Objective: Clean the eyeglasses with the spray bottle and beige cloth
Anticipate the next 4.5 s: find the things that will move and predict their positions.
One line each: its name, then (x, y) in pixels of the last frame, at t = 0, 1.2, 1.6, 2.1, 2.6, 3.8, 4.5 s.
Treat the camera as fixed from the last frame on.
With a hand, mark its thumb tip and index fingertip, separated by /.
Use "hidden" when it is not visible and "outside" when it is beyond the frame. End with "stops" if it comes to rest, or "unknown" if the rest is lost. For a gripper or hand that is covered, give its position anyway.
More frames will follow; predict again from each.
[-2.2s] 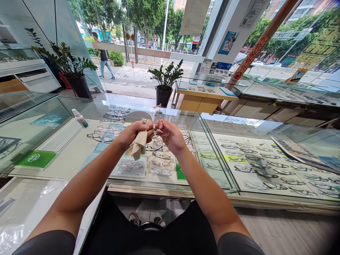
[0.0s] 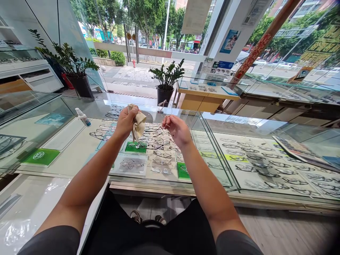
beige cleaning cloth: (139, 125) (158, 160) stops
thin rose-gold eyeglasses: (161, 124) (160, 122) (157, 128) (156, 125) (156, 117) (164, 64) (165, 64)
left hand: (140, 107)/(136, 112) (152, 119)/(151, 122) (152, 126)/(150, 128) (161, 132)/(156, 115) (155, 124)/(146, 109) (159, 77)/(139, 47) (168, 81)/(143, 47)
right hand: (169, 116)/(168, 124) (168, 116)/(168, 125) (163, 122)/(165, 131) (163, 126)/(165, 134) (171, 119)/(168, 115) (186, 78)/(194, 58) (188, 80)/(193, 59)

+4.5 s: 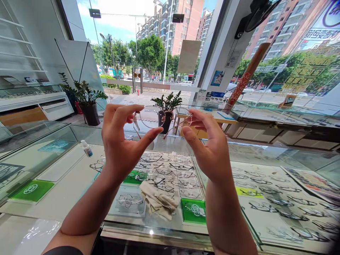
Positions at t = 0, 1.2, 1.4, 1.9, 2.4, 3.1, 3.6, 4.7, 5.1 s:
left hand: (166, 132)/(146, 109) (164, 129)/(139, 103) (161, 127)/(135, 108) (162, 128)/(139, 110) (165, 130)/(136, 111) (165, 131)/(136, 114) (165, 130)/(138, 113) (169, 133)/(138, 116) (163, 129)/(139, 114)
right hand: (183, 128)/(186, 111) (179, 127)/(186, 113) (183, 126)/(191, 111) (184, 127)/(196, 111) (184, 128)/(191, 106) (184, 129)/(186, 111) (185, 130)/(191, 110) (181, 129)/(185, 111) (184, 129)/(194, 109)

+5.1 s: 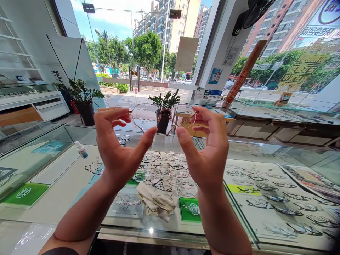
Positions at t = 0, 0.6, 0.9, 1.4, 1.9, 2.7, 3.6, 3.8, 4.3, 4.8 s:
thin rose-gold eyeglasses: (162, 117) (167, 116) (164, 117) (167, 118) (166, 122) (168, 132) (169, 130) (171, 130) (163, 125) (162, 125)
left hand: (157, 130)/(131, 114) (161, 131)/(132, 108) (165, 136)/(127, 113) (163, 136)/(131, 109) (165, 139)/(132, 109) (170, 143)/(155, 114) (165, 139)/(148, 109) (158, 135)/(154, 132) (166, 134)/(165, 137) (165, 130)/(162, 131)
right hand: (180, 129)/(189, 108) (178, 130)/(202, 98) (201, 123)/(194, 100) (206, 122)/(198, 109) (202, 122)/(197, 113) (176, 132)/(173, 137) (171, 133)/(169, 137) (172, 129)/(169, 133) (167, 132)/(161, 132) (165, 134)/(156, 129)

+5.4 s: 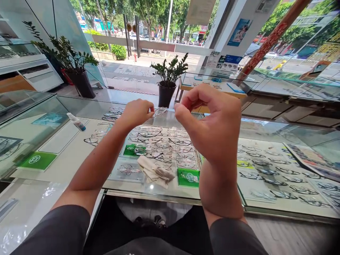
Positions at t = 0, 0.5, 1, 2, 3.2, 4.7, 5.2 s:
thin rose-gold eyeglasses: (160, 112) (159, 119) (159, 124) (148, 150) hidden hidden hidden
black-framed eyeglasses: (95, 140) (95, 140) (95, 140) (102, 146) hidden hidden hidden
right hand: (179, 106)/(181, 114) (171, 109)/(174, 118) (180, 115)/(183, 120) (201, 128)/(206, 136) (176, 119)/(181, 124) (169, 115)/(178, 119) (173, 116)/(185, 122)

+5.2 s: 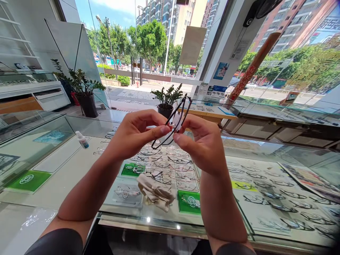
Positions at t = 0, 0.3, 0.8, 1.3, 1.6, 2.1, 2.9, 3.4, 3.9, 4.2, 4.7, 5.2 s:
black-framed eyeglasses: (171, 123) (170, 123) (161, 117) (154, 115) (153, 112) (159, 123) (158, 118) (125, 89) (165, 115) (163, 118) (166, 120) (172, 120)
left hand: (178, 131)/(163, 133) (177, 131)/(163, 132) (164, 124)/(154, 124) (155, 120)/(147, 121) (157, 118)/(148, 119) (165, 126)/(155, 130) (160, 115)/(154, 122) (126, 90)/(126, 98) (166, 119)/(160, 122) (164, 124)/(158, 125) (84, 114)/(84, 117) (88, 138)/(70, 134)
right hand: (172, 135)/(181, 140) (172, 134)/(179, 142) (177, 125)/(184, 129) (201, 110)/(204, 116) (188, 128)/(194, 138) (170, 128)/(171, 133) (168, 129)/(160, 113) (173, 125)/(171, 130) (148, 136)/(150, 127) (147, 140)/(148, 133) (154, 142)/(151, 126) (160, 141)/(154, 129)

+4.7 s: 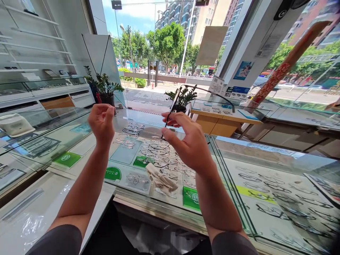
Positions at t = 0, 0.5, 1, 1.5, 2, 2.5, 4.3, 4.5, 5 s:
black-framed eyeglasses: (172, 113) (176, 114) (173, 123) (173, 137) (165, 143) (160, 146) (167, 142) (168, 142) (172, 139)
small white spray bottle: (107, 128) (105, 130) (107, 130) (154, 139) (148, 140) (153, 142) (110, 128) (110, 128) hidden
left hand: (112, 108)/(111, 111) (109, 130)/(97, 126) (112, 131)/(110, 129) (157, 132)/(155, 143) (147, 126)/(148, 146) (156, 135)/(152, 149) (114, 128)/(113, 126) (114, 130)/(112, 128) (117, 122)/(109, 120)
right hand: (161, 129)/(160, 118) (166, 129)/(162, 121) (167, 132)/(164, 127) (169, 142)/(166, 139) (163, 144)/(158, 149) (158, 147)/(154, 154) (167, 141)/(159, 145) (167, 141)/(159, 145) (172, 138)/(165, 141)

